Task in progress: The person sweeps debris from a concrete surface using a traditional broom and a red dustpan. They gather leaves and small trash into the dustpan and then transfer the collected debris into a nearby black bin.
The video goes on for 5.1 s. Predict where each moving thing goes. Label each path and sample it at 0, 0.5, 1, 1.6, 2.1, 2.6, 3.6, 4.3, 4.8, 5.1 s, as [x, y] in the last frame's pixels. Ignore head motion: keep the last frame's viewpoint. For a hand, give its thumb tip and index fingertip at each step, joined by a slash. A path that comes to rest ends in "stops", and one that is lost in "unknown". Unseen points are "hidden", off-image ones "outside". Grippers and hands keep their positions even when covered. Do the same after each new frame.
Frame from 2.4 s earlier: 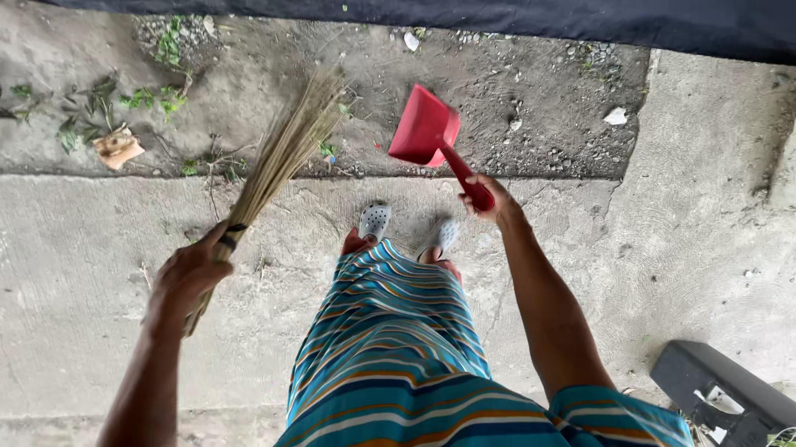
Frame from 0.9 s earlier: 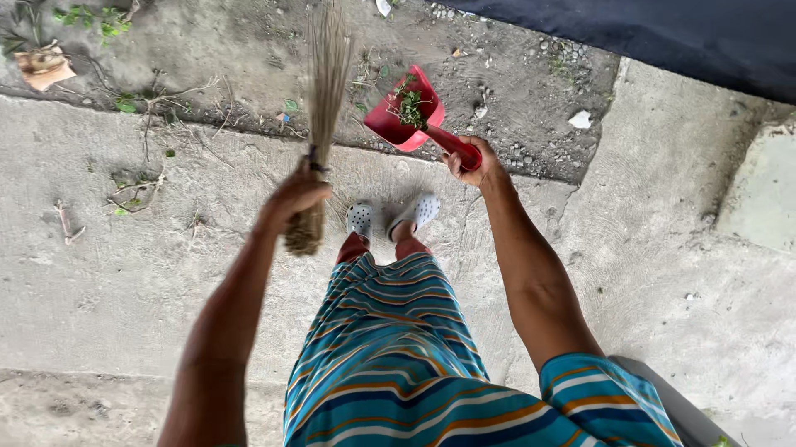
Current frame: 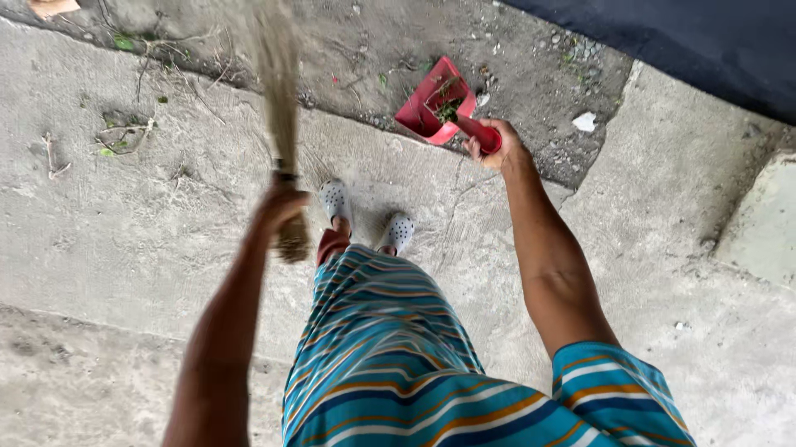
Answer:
straw stick broom: [284, 137] [383, 196] [194, 246] [54, 224] outside outside outside outside outside outside
red long-handled dustpan: [445, 112] [448, 113] [390, 127] [222, 133] [165, 128] [130, 238] outside outside outside outside
small forked twig: [52, 159] [52, 159] [52, 159] [52, 159] [52, 159] [52, 159] [52, 159] outside outside hidden
left hand: [305, 194]/[286, 177] [359, 261]/[357, 220] [178, 331]/[166, 273] [91, 243]/[92, 240] outside outside outside outside outside outside
right hand: [483, 120]/[466, 129] [469, 134]/[460, 139] [433, 202]/[428, 202] [281, 249]/[270, 236] [227, 267]/[221, 244] [136, 348]/[141, 320] outside outside outside outside

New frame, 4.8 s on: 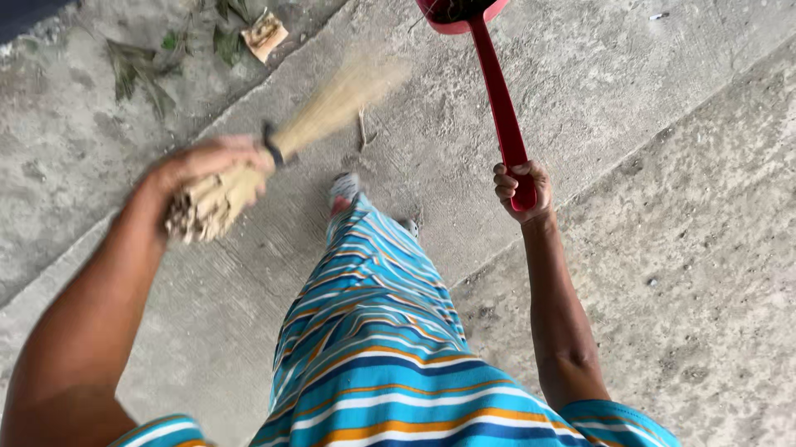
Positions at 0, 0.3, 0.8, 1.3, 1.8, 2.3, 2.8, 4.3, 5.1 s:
straw stick broom: [286, 139] [267, 128] outside [188, 21] outside outside outside outside outside
red long-handled dustpan: [480, 32] outside outside outside outside outside outside outside outside
tan cardboard scrap: [264, 36] [264, 36] [264, 36] [258, 18] outside outside stops
dark green leafy frond: [139, 71] [139, 71] [139, 71] [165, 61] outside stops
left hand: [261, 162]/[274, 159] [243, 136]/[243, 146] [78, 55]/[72, 30] [222, 32]/[224, 42] outside outside outside outside outside
right hand: [519, 169]/[505, 161] [491, 150]/[480, 141] [419, 101]/[411, 94] [450, 31]/[441, 30] outside outside outside outside outside

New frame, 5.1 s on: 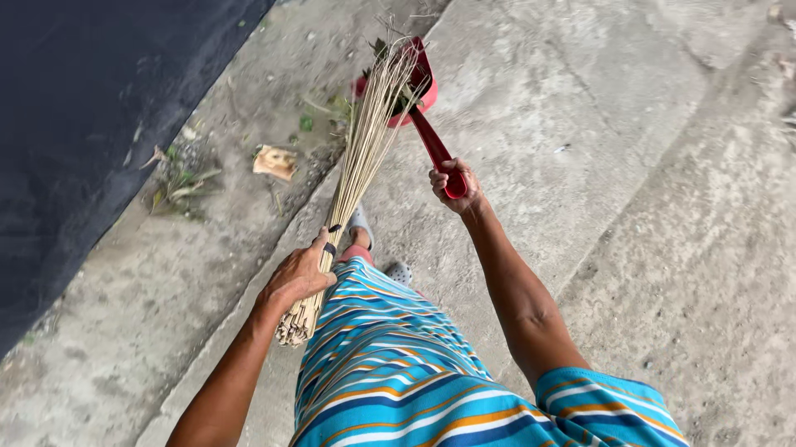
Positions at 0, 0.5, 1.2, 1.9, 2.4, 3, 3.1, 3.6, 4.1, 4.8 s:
straw stick broom: [347, 196] [491, 116] outside outside outside outside outside outside outside outside
red long-handled dustpan: [412, 106] [624, 6] outside outside outside outside outside outside outside outside
green leafy vine sprig: [346, 109] outside outside outside outside hidden hidden hidden hidden hidden
left hand: [326, 276]/[317, 225] [435, 220]/[447, 153] outside outside outside outside outside outside outside outside
right hand: [446, 160]/[437, 164] [634, 125]/[611, 113] outside outside outside outside outside outside outside outside

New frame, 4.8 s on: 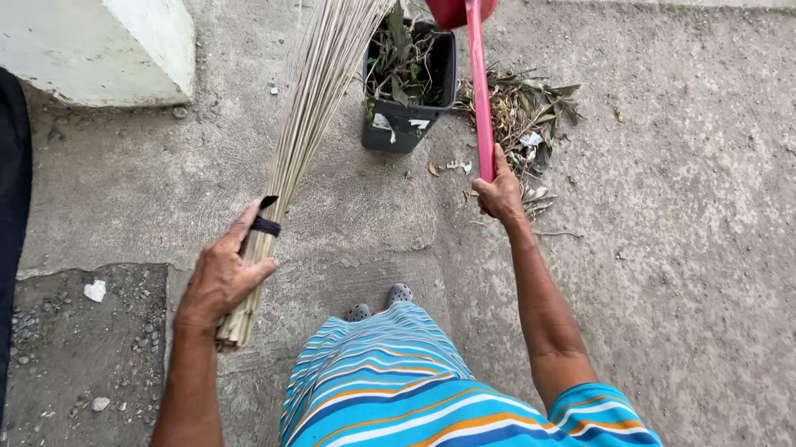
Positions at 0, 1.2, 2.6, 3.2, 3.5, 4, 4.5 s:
straw stick broom: [286, 168] [359, 125] [374, 163] [357, 272] [342, 407] outside outside
red long-handled dustpan: [473, 25] [499, 2] [447, 69] [497, 135] [410, 274] outside outside
left hand: [276, 265]/[252, 197] [361, 212]/[337, 164] [392, 241]/[362, 200] [384, 330]/[370, 309] outside/[364, 438] outside outside
right hand: [478, 184]/[501, 140] [494, 159]/[515, 114] [473, 216]/[487, 180] [512, 280]/[526, 230] [487, 386]/[473, 338] outside outside

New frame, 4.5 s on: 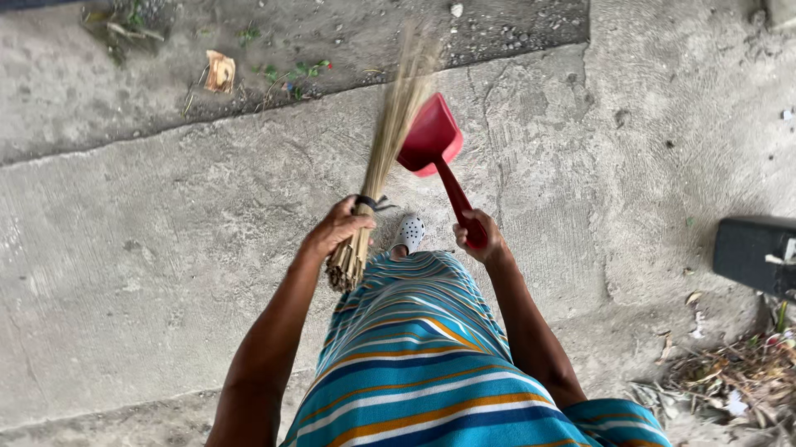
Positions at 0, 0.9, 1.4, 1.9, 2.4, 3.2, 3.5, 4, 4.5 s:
straw stick broom: [379, 164] [17, 61] [5, 48] outside outside outside outside [15, 72] [7, 45]
red long-handled dustpan: [437, 151] [230, 66] [216, 47] [200, 27] [194, 23] [187, 36] [174, 39] [198, 27] [216, 2]
tan cardboard scrap: [219, 71] [219, 71] [207, 78] [242, 89] stops
dark green leafy frond: [124, 27] [124, 27] [141, 5] [183, 2] stops
left hand: [373, 224]/[368, 206] [65, 98]/[60, 94] outside/[8, 85] outside outside outside outside outside/[5, 97] [24, 71]/[21, 55]
right hand: [467, 215]/[460, 218] [275, 111]/[269, 120] [251, 82]/[249, 93] [238, 61]/[236, 72] [231, 42]/[228, 55] [210, 40]/[203, 48] [209, 44]/[204, 52] [226, 35]/[230, 46] [251, 10]/[255, 24]

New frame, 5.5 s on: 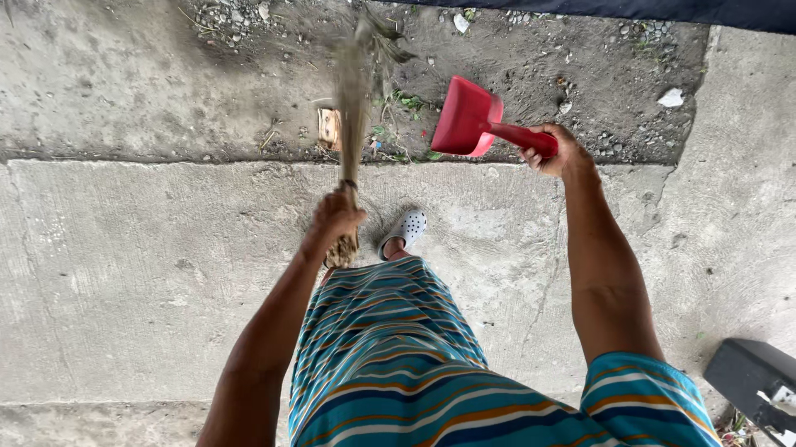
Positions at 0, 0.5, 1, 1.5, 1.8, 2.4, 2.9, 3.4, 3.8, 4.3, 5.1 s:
straw stick broom: [350, 164] [394, 219] [452, 91] [420, 202] [328, 229] [339, 218] [511, 229] [504, 224] [586, 209] [538, 293] [612, 270]
red long-handled dustpan: [479, 123] [494, 131] [499, 144] [495, 156] [482, 158] [514, 141] [520, 155] [549, 148] [597, 137] [595, 139] [592, 146]
tan cardboard scrap: [328, 128] [328, 128] [328, 128] [328, 128] [328, 128] [328, 128] [479, 125] [516, 125] [550, 148] [550, 148] [643, 161]
dark green leafy frond: [379, 43] [508, 79] [512, 97] [504, 106] [499, 111] [491, 121] [515, 122] [555, 122] [601, 127] [596, 124] [603, 120]
left hand: [358, 217]/[347, 192] [338, 303]/[351, 248] [426, 138]/[428, 118] [380, 261]/[387, 206] [274, 303]/[272, 243] [364, 236]/[362, 237] [529, 276]/[517, 260] [514, 272]/[497, 243] [590, 268]/[572, 243] [562, 367]/[527, 332] [641, 323]/[612, 303]
right hand: [533, 131]/[521, 142] [557, 139]/[534, 145] [549, 167]/[517, 165] [514, 185]/[496, 181] [519, 189]/[504, 193] [556, 153]/[552, 164] [555, 144]/[546, 156] [617, 130]/[593, 142] [644, 124]/[623, 138] [649, 123]/[630, 141] [637, 129]/[618, 145]

